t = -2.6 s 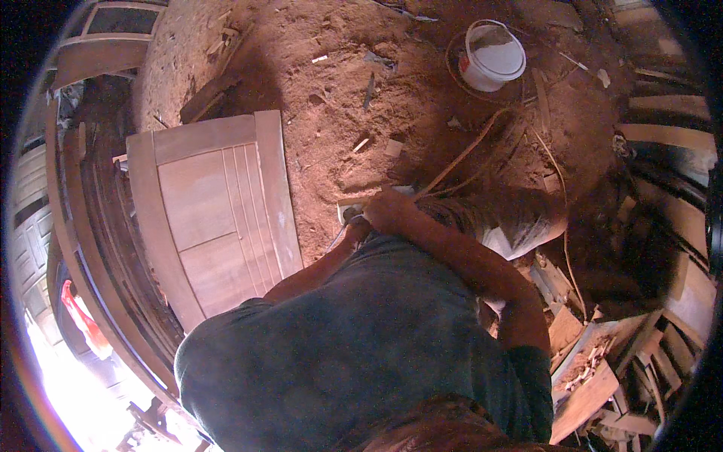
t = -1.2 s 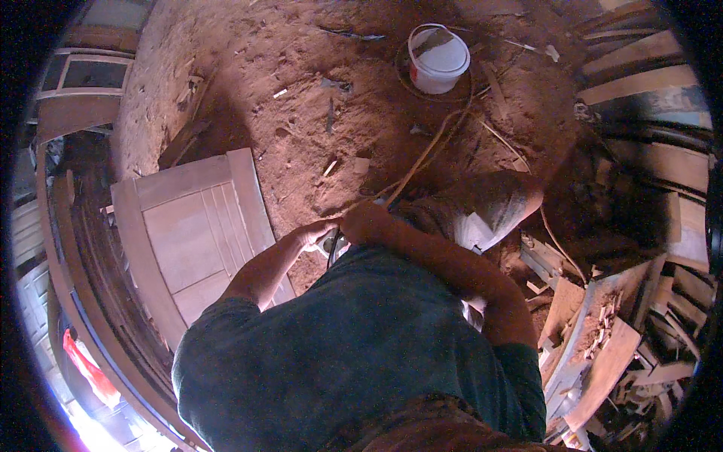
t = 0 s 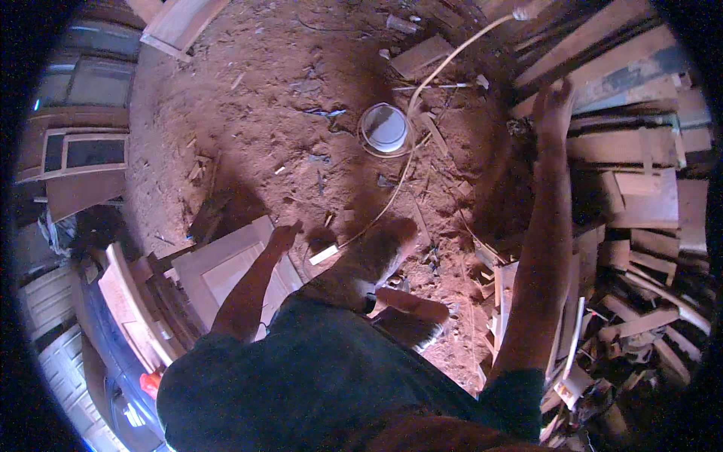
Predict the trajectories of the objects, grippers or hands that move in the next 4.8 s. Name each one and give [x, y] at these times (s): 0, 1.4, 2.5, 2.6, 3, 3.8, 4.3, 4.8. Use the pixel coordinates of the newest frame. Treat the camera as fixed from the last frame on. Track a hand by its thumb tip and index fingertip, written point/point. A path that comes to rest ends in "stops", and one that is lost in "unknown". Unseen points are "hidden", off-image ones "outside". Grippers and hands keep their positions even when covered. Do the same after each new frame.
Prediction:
handful of small wooden pegs: hidden hidden hidden hidden [247, 76] [233, 59] outside outside
left hand: [300, 229]/[299, 235] [276, 101]/[280, 101] [280, 76]/[282, 83] [271, 72]/[274, 78] [250, 70]/[250, 76] [232, 53]/[239, 54] outside unknown
right hand: [452, 115]/[451, 101] [317, 105]/[321, 105] [322, 109]/[329, 108] [299, 86]/[302, 86] [275, 58]/[281, 55] [243, 35]/[246, 38] outside outside

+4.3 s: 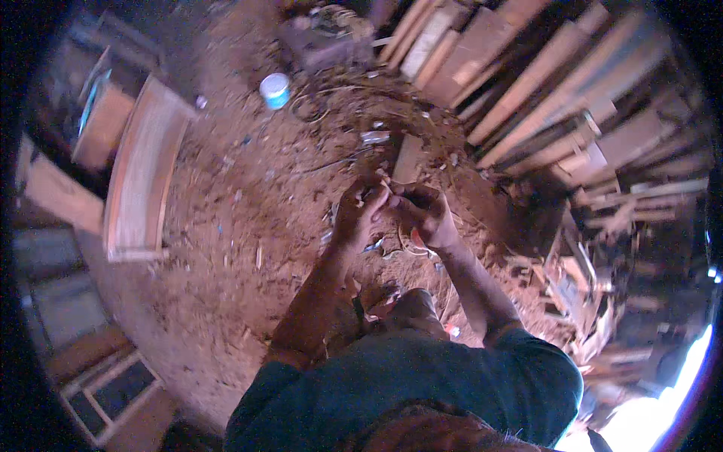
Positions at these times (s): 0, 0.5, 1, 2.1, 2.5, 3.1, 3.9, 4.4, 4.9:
handful of small wooden pegs: [382, 189] [562, 281] [578, 333] [604, 296] [601, 292] [610, 288] [602, 285] [598, 282] [599, 275]
left hand: [385, 188]/[387, 179] [573, 265]/[567, 275] [586, 328]/[581, 328] [609, 293]/[607, 295] [605, 288]/[603, 290] [617, 284]/[617, 286] [605, 283]/[603, 284] [602, 280]/[598, 283] [602, 272]/[600, 274]
right hand: [397, 206]/[393, 196] [575, 295]/[570, 276] [580, 341]/[579, 332] [601, 298]/[597, 297] [602, 296]/[598, 293] [604, 299]/[606, 290] [603, 294]/[604, 285] [594, 292]/[589, 288] [592, 286]/[590, 280]

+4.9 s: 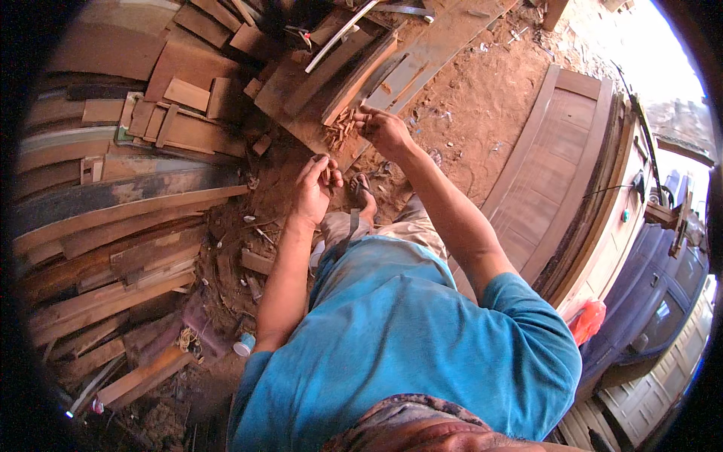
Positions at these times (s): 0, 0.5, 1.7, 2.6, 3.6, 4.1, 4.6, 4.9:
axe with wooden handle: hidden hidden [645, 154] [645, 154] [668, 119] [675, 84] [675, 98] [674, 108]
handful of small wooden pegs: [330, 173] [440, 139] [617, 136] [594, 23] [655, 60] [667, 73] [667, 87] [664, 98]
left hand: [324, 158]/[330, 158] [444, 147]/[440, 147] [615, 128]/[612, 137] [595, 20]/[597, 21] [658, 60]/[656, 66] [668, 74]/[669, 77] [669, 90]/[668, 92] [666, 100]/[663, 101]
right hand: [371, 113]/[360, 109] [460, 142]/[454, 131] [623, 148]/[621, 145] [635, 151]/[636, 162] [657, 108]/[657, 113] [664, 73]/[665, 78] [666, 86]/[666, 90] [666, 97]/[664, 99]

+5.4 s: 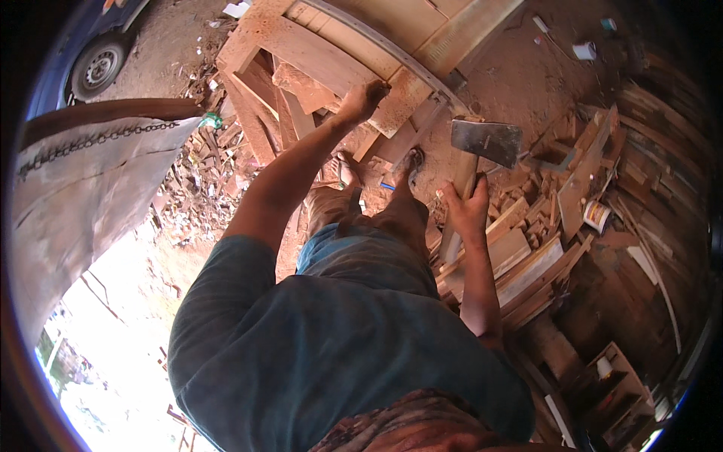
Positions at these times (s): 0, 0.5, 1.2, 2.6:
axe with wooden handle: [469, 167] [443, 167] [415, 121] [415, 124]
left hand: [385, 92]/[386, 91] [387, 101]/[391, 95] [379, 95]/[377, 78] [371, 102]/[369, 115]
right hand: [446, 183]/[459, 179] [426, 188]/[441, 185] [404, 130]/[412, 136] [403, 126]/[412, 123]

